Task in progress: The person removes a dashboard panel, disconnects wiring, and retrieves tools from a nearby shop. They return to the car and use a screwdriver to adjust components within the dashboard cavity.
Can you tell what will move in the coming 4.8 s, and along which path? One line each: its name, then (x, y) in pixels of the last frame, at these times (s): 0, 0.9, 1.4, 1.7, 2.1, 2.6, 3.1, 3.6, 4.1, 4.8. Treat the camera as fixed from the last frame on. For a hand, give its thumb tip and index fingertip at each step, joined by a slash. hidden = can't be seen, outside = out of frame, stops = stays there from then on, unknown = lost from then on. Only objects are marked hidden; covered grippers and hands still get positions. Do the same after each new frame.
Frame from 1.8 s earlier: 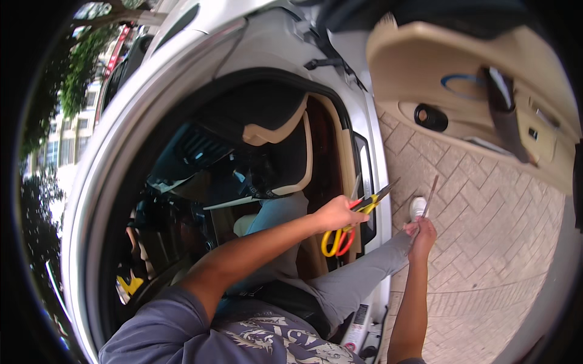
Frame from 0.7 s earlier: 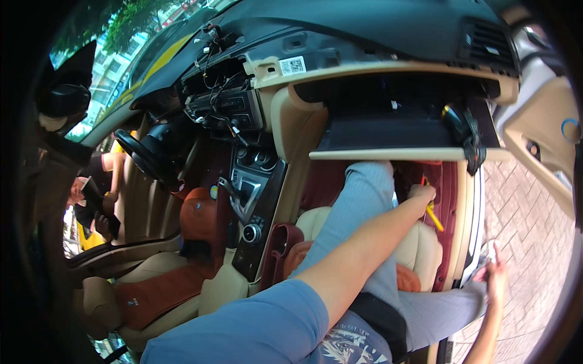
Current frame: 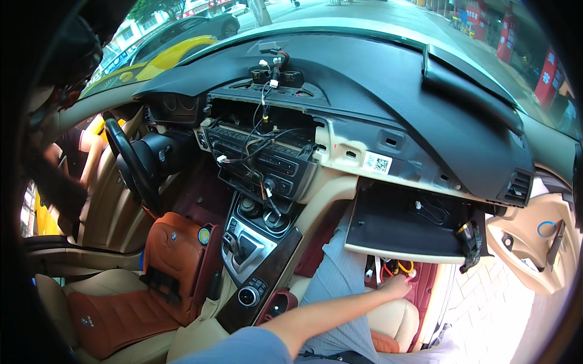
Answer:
hacksaw blade: hidden outside outside outside (479, 339) (389, 231) (384, 142) (311, 59) (310, 46) (299, 47)
thin red pry tools: hidden (232, 331) (214, 318) (217, 303) (261, 255) (258, 255) stops
black wiring harness with connectors: (272, 71) (272, 71) (272, 71) (272, 71) (272, 71) (272, 71) (272, 71) (264, 61) (265, 63) (262, 66)
left hand: (409, 285)/(403, 284) (230, 333)/(234, 325) (218, 320)/(218, 313) (227, 299)/(226, 294) (258, 264)/(261, 249) (258, 258)/(267, 245) (272, 90)/(272, 60) (276, 69)/(272, 66) (272, 73)/(275, 68) (269, 74)/(269, 74)
right hand: outside/(435, 358) outside outside outside (492, 354)/(486, 353) (446, 217)/(419, 224) (427, 148)/(415, 155) (306, 57)/(298, 64) (290, 55)/(286, 65) (272, 67)/(279, 77)

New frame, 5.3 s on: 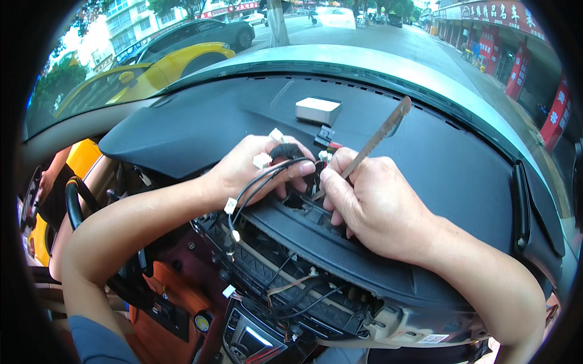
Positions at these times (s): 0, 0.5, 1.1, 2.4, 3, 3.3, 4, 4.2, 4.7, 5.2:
hacksaw blade: (366, 149) (377, 152) (393, 181) (397, 183) (445, 173) (453, 177) (398, 142) (384, 143) (370, 138) (370, 158)
black wiring harness with connectors: (290, 157) (289, 154) (309, 178) (271, 169) (288, 174) (285, 175) (290, 177) (294, 178) (295, 172) (302, 167)
left hand: (309, 167)/(311, 166) (307, 167)/(311, 165) (298, 197)/(325, 174) (299, 189)/(310, 180) (304, 193)/(313, 182) (304, 190)/(312, 178) (311, 186)/(316, 175) (311, 185)/(320, 172) (321, 182)/(323, 165) (320, 175)/(329, 161)
right hand: (320, 171)/(330, 188) (328, 166)/(334, 189) (334, 185)/(335, 198) (337, 193)/(337, 199) (437, 145)/(422, 170) (407, 170)/(398, 186) (339, 161)/(342, 183) (337, 162)/(339, 186) (337, 162)/(332, 185) (343, 166)/(339, 189)

